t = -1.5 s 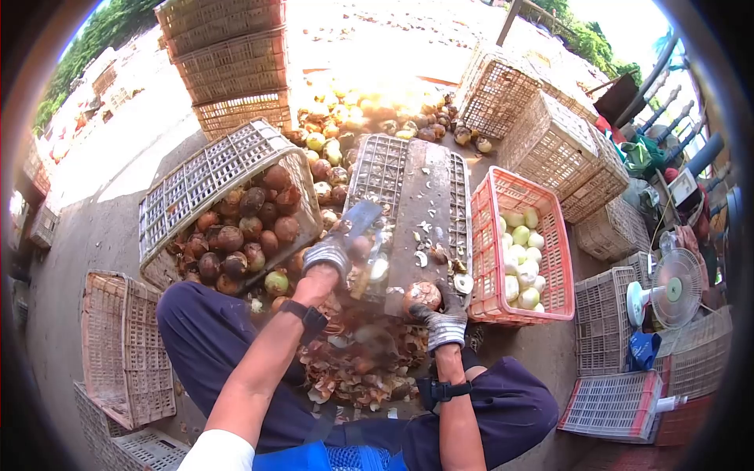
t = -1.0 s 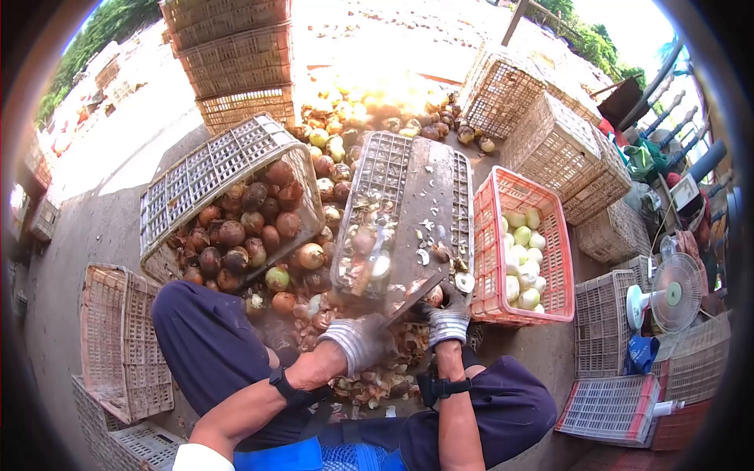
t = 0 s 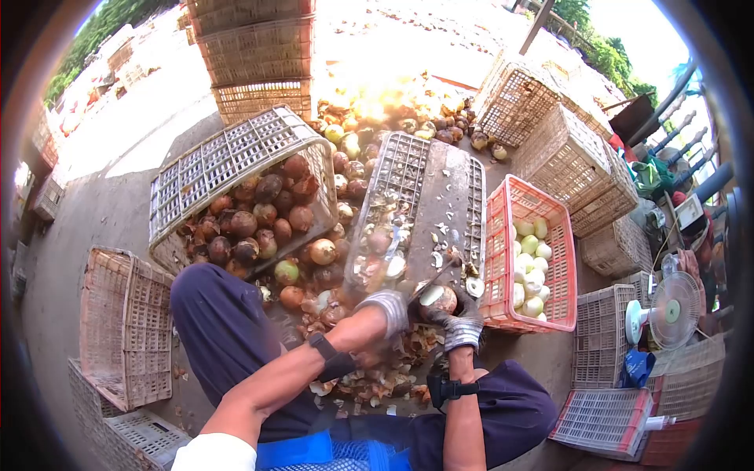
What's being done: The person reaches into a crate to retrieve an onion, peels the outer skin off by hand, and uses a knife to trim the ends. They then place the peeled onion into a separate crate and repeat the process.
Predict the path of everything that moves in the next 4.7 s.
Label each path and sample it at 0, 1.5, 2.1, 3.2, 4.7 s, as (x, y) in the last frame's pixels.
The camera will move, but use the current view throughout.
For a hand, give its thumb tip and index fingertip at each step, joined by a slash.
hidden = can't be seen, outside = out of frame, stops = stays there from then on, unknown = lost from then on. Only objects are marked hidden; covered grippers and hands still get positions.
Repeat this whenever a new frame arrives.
onion: (437, 301) (468, 304) (431, 333) (480, 325) (470, 372)
broad steel cleaver: (429, 286) (380, 224) stops
small paring knife: hidden hidden hidden (441, 343) (433, 362)
left hand: (410, 325)/(413, 309) (409, 348)/(416, 330) (412, 337)/(423, 307) (426, 378)/(416, 363) (408, 347)/(414, 340)
right hand: (433, 309)/(450, 291) (475, 312)/(475, 300) (442, 344)/(432, 317) (478, 344)/(481, 327) (456, 377)/(462, 363)

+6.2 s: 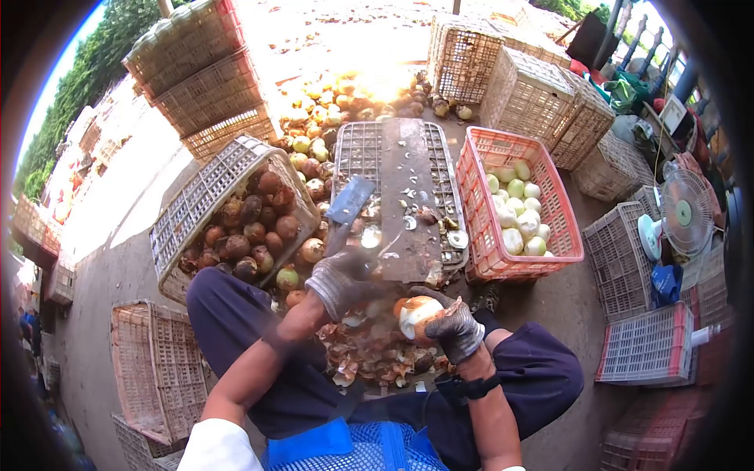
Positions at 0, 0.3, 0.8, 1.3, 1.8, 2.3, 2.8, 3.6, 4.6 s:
onion: (421, 318) (406, 327) (416, 319) (406, 301) (414, 303) (419, 301) (438, 297) (427, 302) (435, 294)
small paring knife: (385, 250) (410, 284) (373, 257) (378, 235) (382, 241) (409, 251) hidden hidden (415, 295)
left hand: (381, 294)/(374, 269) (392, 306)/(388, 296) (376, 296)/(380, 284) (390, 293)/(389, 281) (392, 300)/(387, 289) (406, 303)/(404, 282) (372, 287)/(368, 275) (376, 276)/(371, 263) (397, 312)/(395, 302)
right hand: (422, 338)/(405, 296) (403, 346)/(396, 306) (412, 349)/(413, 291) (393, 338)/(413, 283) (392, 327)/(419, 279) (402, 305)/(425, 274) (444, 314)/(441, 271) (445, 319)/(427, 276) (455, 298)/(430, 276)

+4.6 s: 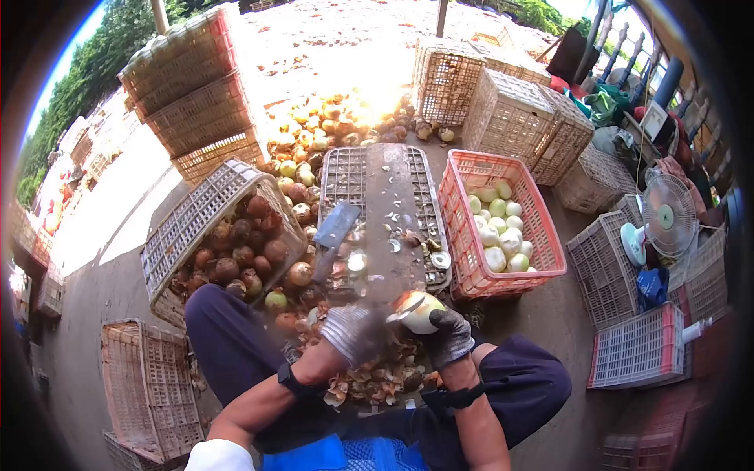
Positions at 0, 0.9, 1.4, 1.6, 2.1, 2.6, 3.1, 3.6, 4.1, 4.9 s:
onion: (419, 312) (418, 320) (409, 324) (407, 326) (417, 314) (426, 312) (413, 320) (413, 323) (406, 328) (424, 315)
small paring knife: (401, 313) hidden hidden hidden (399, 325) (394, 305) (396, 291) (397, 289) (361, 269) (397, 310)
left hand: (384, 330)/(382, 321) (368, 301)/(364, 295) (390, 323)/(390, 316) (386, 326)/(385, 318) (380, 334)/(385, 324) (381, 325)/(388, 314) (393, 320)/(393, 304) (394, 326)/(396, 307) (369, 304)/(366, 292) (384, 327)/(381, 319)
right hand: (439, 315)/(414, 295) (434, 322)/(414, 308) (409, 325)/(405, 308) (403, 328)/(400, 309) (408, 325)/(413, 306) (407, 331)/(425, 296) (396, 334)/(412, 305) (392, 342)/(412, 307) (395, 358)/(408, 305) (423, 338)/(424, 296)

